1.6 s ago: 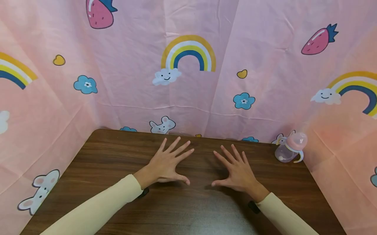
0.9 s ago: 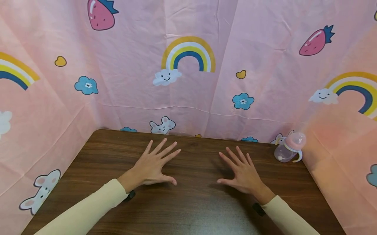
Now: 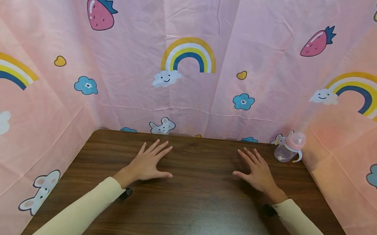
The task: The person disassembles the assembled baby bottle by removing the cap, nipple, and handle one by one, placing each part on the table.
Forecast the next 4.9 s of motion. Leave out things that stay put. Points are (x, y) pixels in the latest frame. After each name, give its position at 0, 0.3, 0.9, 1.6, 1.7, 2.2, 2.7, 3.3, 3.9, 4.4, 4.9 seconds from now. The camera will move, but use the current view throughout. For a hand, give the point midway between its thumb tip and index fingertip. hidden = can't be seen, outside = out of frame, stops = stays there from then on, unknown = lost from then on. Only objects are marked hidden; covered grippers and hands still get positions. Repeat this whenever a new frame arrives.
pink baby bottle with handles and clear cap: (290, 148) (290, 148) (290, 148) (290, 148) (290, 148) (290, 147) (289, 148) (288, 147) (281, 148) (268, 148) (256, 151)
left hand: (166, 160) (168, 157) (169, 153) (171, 152) (172, 151) (181, 150) (190, 151) (199, 152) (208, 150) (213, 149) (217, 149)
right hand: (230, 161) (242, 156) (282, 150) (295, 149) (294, 149) (291, 150) (286, 151) (281, 148) (275, 148) (264, 150) (251, 152)

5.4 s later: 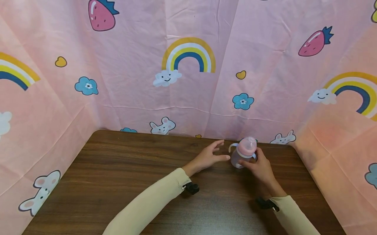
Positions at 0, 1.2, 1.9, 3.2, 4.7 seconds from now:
pink baby bottle with handles and clear cap: (243, 153) (224, 156) (213, 159) (203, 157) (202, 157)
left hand: (221, 148) (209, 153) (203, 157) (194, 156) (195, 154)
right hand: (239, 154) (219, 158) (208, 160) (199, 159) (197, 151)

